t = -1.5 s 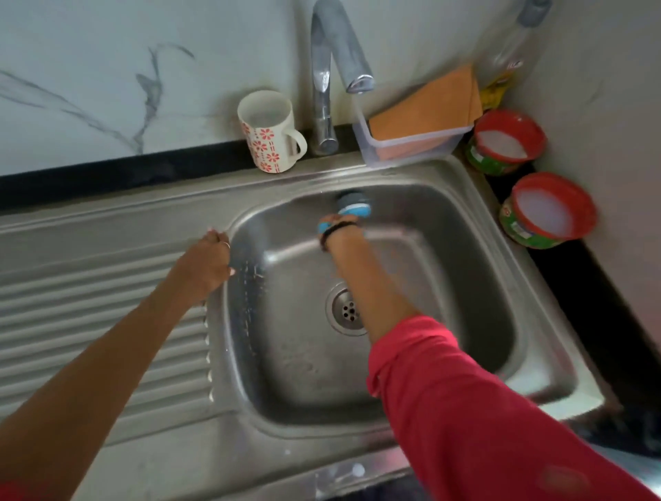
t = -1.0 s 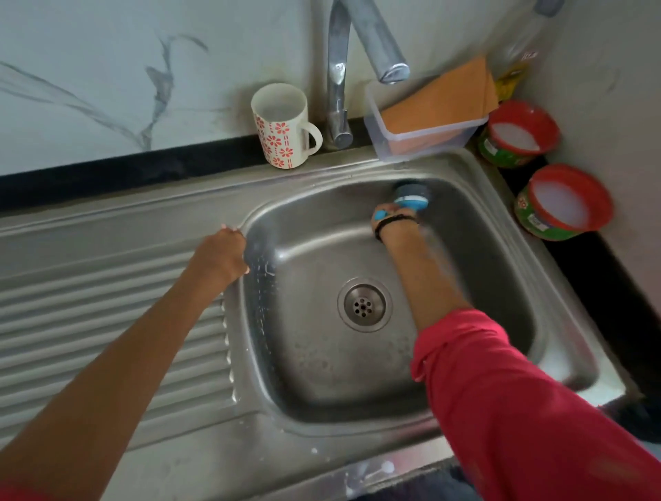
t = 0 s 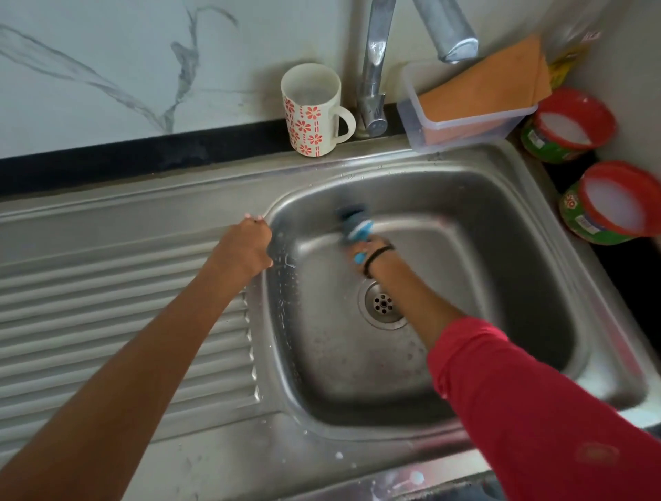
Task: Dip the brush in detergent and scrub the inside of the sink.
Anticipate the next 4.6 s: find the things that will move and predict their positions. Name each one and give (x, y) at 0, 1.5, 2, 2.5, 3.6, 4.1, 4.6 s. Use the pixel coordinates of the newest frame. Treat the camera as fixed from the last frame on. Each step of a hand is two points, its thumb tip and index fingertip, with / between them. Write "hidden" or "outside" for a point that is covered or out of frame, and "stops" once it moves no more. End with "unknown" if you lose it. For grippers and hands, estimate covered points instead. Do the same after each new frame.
blue dish brush: (358, 229) (354, 218) (300, 241) (311, 318) (374, 300) (397, 283) (450, 263)
left hand: (269, 260)/(257, 224) (272, 265)/(262, 229) (271, 267)/(264, 223) (269, 267)/(266, 222) (269, 268)/(266, 219) (265, 265)/(260, 216) (368, 242)/(374, 220)
right hand: (357, 251)/(345, 260) (325, 239)/(331, 236) (311, 246)/(309, 265) (317, 315)/(325, 323) (397, 302)/(395, 298) (376, 300)/(375, 296) (467, 268)/(464, 261)

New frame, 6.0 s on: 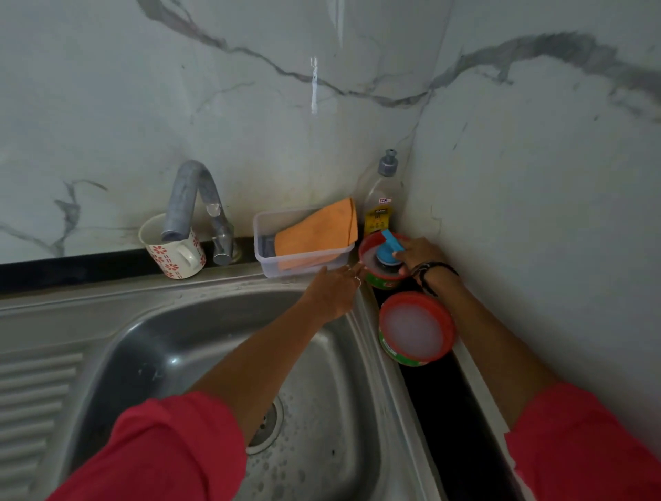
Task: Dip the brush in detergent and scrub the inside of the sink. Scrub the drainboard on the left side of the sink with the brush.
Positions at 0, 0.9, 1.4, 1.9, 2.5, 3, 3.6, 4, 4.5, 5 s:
blue dish brush: (390, 251) (156, 329) outside outside outside outside outside outside outside outside
left hand: (346, 286)/(366, 258) (157, 368)/(170, 327) outside outside outside outside outside outside outside outside
right hand: (393, 250)/(397, 242) (168, 351)/(194, 312) outside outside outside outside outside outside outside outside

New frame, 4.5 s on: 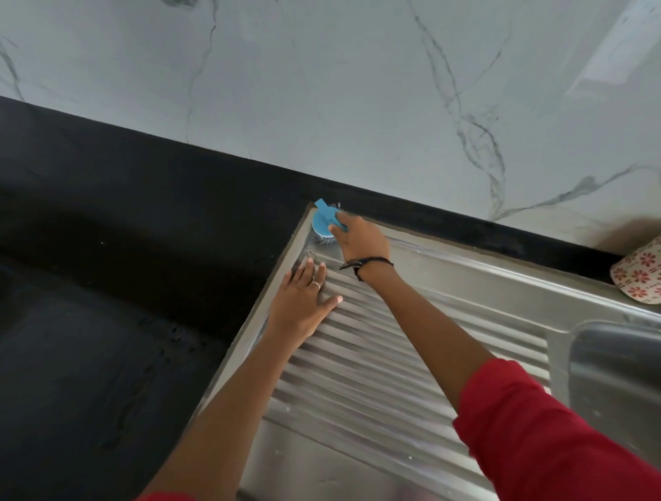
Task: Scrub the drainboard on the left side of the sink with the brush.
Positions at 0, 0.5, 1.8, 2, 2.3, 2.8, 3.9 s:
blue dish brush: (327, 220) (433, 251) (596, 300) (518, 277) (495, 272) (518, 284) (638, 315)
left hand: (338, 292)/(321, 257) (341, 300)/(324, 258) (441, 377)/(414, 298) (440, 377)/(413, 300) (450, 373)/(415, 297) (579, 426)/(538, 338) (582, 373)/(583, 332)
right hand: (334, 221)/(336, 213) (438, 259)/(444, 246) (606, 309)/(611, 302) (524, 288)/(528, 278) (511, 284)/(512, 272) (543, 296)/(538, 277) (659, 332)/(647, 308)

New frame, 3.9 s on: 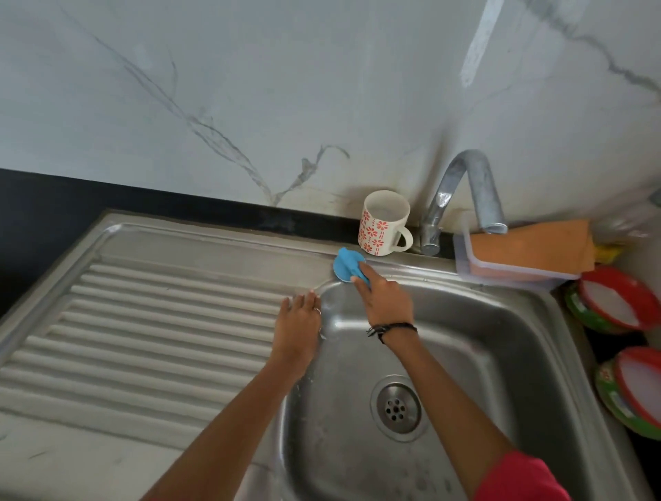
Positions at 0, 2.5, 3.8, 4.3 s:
blue dish brush: (350, 264) (543, 298) (552, 313) (552, 302)
clear plastic container with orange cloth: (519, 254) (517, 234) (523, 228) (517, 244)
left hand: (312, 319)/(316, 285) (472, 244)/(455, 236) (494, 230)/(491, 222) (491, 247)/(491, 237)
right hand: (357, 275)/(363, 258) (537, 307)/(550, 306) (548, 322)/(552, 323) (546, 314)/(550, 317)

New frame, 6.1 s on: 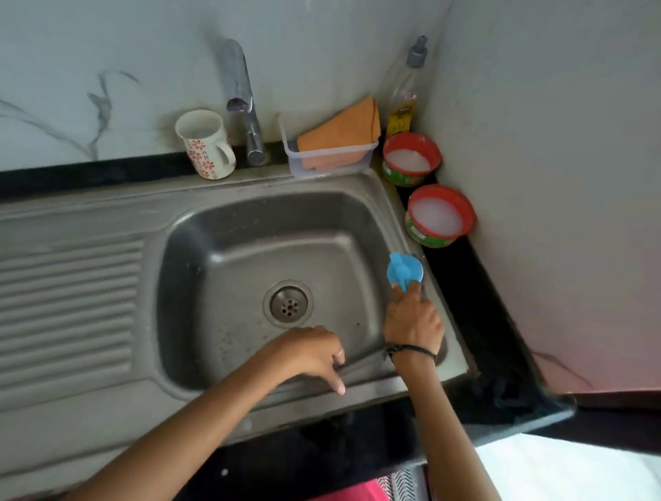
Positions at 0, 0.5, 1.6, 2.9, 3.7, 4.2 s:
blue dish brush: (404, 271) (426, 313) (427, 361) (388, 371) (370, 359) (389, 366)
left hand: (342, 389)/(331, 369) (329, 405)/(333, 361) (322, 404)/(322, 360) (317, 409)/(317, 366) (190, 446)/(159, 416) (197, 446)/(166, 412)
right hand: (397, 284)/(416, 282) (422, 328)/(437, 328) (422, 383)/(425, 373) (390, 382)/(390, 398) (373, 365)/(379, 359) (386, 362)/(394, 383)

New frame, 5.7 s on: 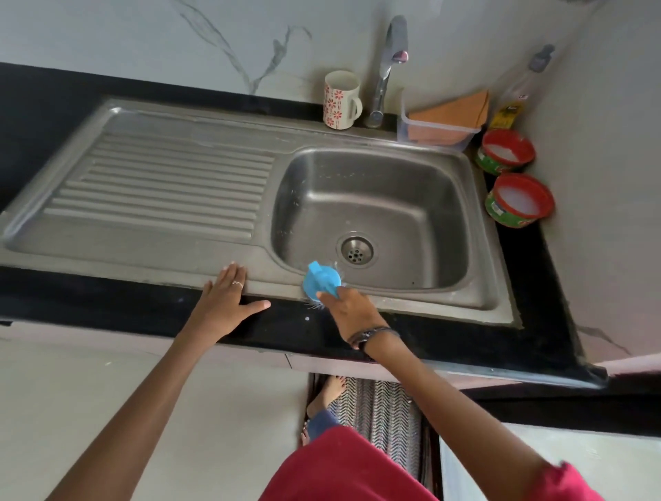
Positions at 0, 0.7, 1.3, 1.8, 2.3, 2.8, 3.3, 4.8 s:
blue dish brush: (322, 282) (280, 262) (436, 191) (525, 129) (503, 139) (499, 141) (491, 113) (261, 265)
left hand: (266, 300)/(240, 262) (271, 301)/(245, 263) (376, 226)/(372, 197) (503, 167)/(492, 152) (484, 182)/(486, 140) (476, 177)/(488, 139) (436, 187)/(440, 158) (178, 284)/(156, 244)
right hand: (330, 303)/(327, 282) (281, 259)/(289, 272) (437, 202)/(439, 212) (531, 128)/(527, 136) (506, 137)/(510, 135) (501, 140)/(503, 143) (497, 132)/(500, 128) (271, 262)/(272, 270)

